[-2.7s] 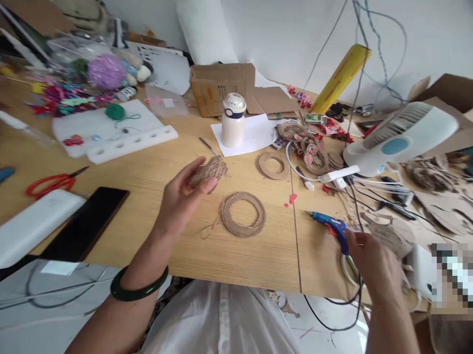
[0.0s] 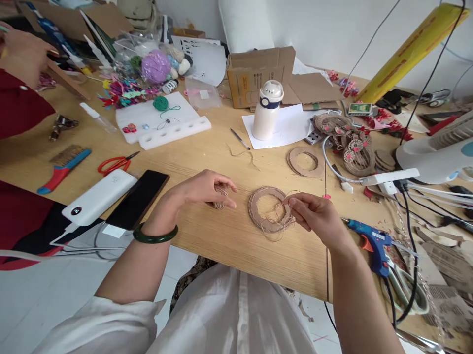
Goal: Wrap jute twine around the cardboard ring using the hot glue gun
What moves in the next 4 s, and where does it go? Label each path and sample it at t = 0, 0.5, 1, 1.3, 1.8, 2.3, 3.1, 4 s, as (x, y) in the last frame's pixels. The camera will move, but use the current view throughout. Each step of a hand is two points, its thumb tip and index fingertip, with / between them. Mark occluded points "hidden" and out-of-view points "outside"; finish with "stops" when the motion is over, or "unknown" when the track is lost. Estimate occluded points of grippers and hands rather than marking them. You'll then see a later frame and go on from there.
blue hot glue gun: (373, 241) (373, 241) (373, 241) (373, 241) (374, 237) (388, 228) (331, 218) (292, 206)
ball of jute twine: (220, 194) (189, 158) (184, 156) stops
left hand: (236, 199)/(234, 190) (199, 130)/(197, 132) (199, 136)/(189, 121) (271, 199)/(278, 194) (276, 229)/(280, 225) (269, 225)/(273, 222) (261, 221)/(263, 214) (261, 221)/(265, 214)
right hand: (288, 199)/(285, 204) (260, 169)/(247, 166) (213, 186)/(206, 170) (314, 199)/(310, 193) (366, 248)/(375, 250) (377, 245)/(385, 242) (327, 232)/(321, 231) (282, 219)/(281, 220)

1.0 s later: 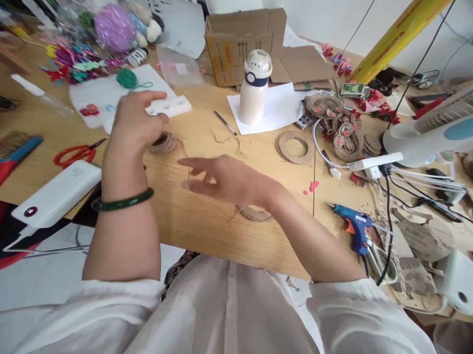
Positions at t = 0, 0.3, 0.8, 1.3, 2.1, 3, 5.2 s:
blue hot glue gun: (356, 222) (356, 222) (357, 221) (372, 213) (320, 208) (280, 198) hidden
twine-edged cardboard ring: (255, 209) (255, 209) (258, 196) (262, 194) (260, 190) (256, 194) (256, 203)
left hand: (176, 119)/(161, 100) (257, 190)/(264, 184) (265, 218)/(268, 214) (258, 215)/(262, 212) (249, 211)/(251, 204) (249, 211)/(253, 203) (269, 226)/(268, 222)
right hand: (192, 177)/(183, 159) (303, 187)/(298, 181) (349, 231)/(357, 232) (360, 228)/(367, 225) (314, 220)/(309, 219) (270, 209)/(269, 209) unknown

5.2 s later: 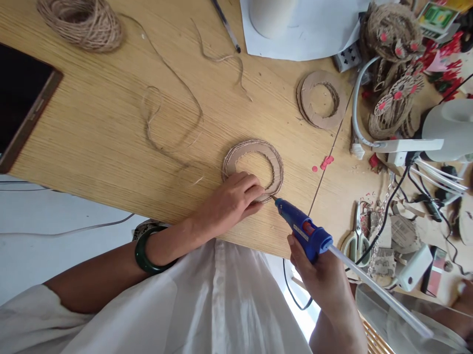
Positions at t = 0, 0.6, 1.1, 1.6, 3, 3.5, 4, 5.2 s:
left hand: (264, 202)/(264, 198) (264, 202)/(264, 197) (265, 202)/(266, 196) (265, 203)/(266, 197) (257, 204)/(262, 198) (257, 204)/(256, 204) (258, 205)/(258, 206) (257, 206)/(259, 207)

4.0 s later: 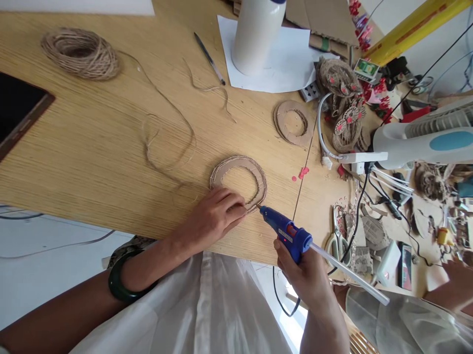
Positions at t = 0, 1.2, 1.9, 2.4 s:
blue hot glue gun: (288, 233) hidden (316, 165) (321, 174)
twine-edged cardboard ring: (238, 184) (238, 184) (244, 175) (241, 176)
left hand: (246, 213)/(245, 214) (245, 214)/(247, 215) (269, 198)/(267, 195) (247, 204)/(252, 197)

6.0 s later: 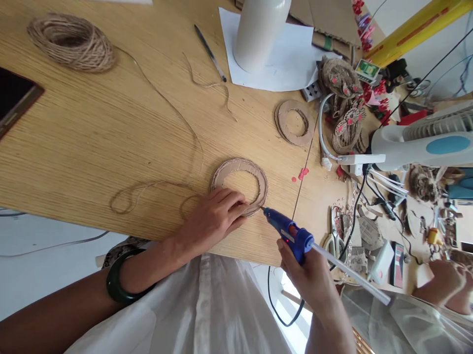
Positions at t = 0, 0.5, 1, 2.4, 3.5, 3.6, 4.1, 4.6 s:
blue hot glue gun: hidden hidden (300, 229) (299, 223) (298, 214) (299, 214) (298, 214) (296, 220)

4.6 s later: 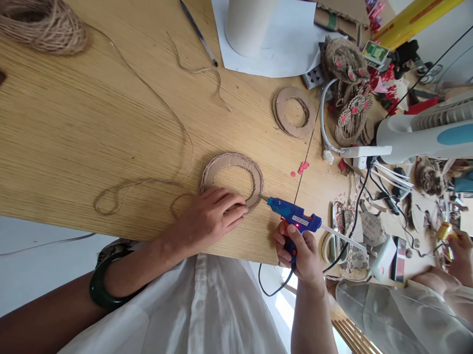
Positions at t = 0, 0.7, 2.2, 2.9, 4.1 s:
blue hot glue gun: (294, 217) (294, 224) hidden hidden (291, 232)

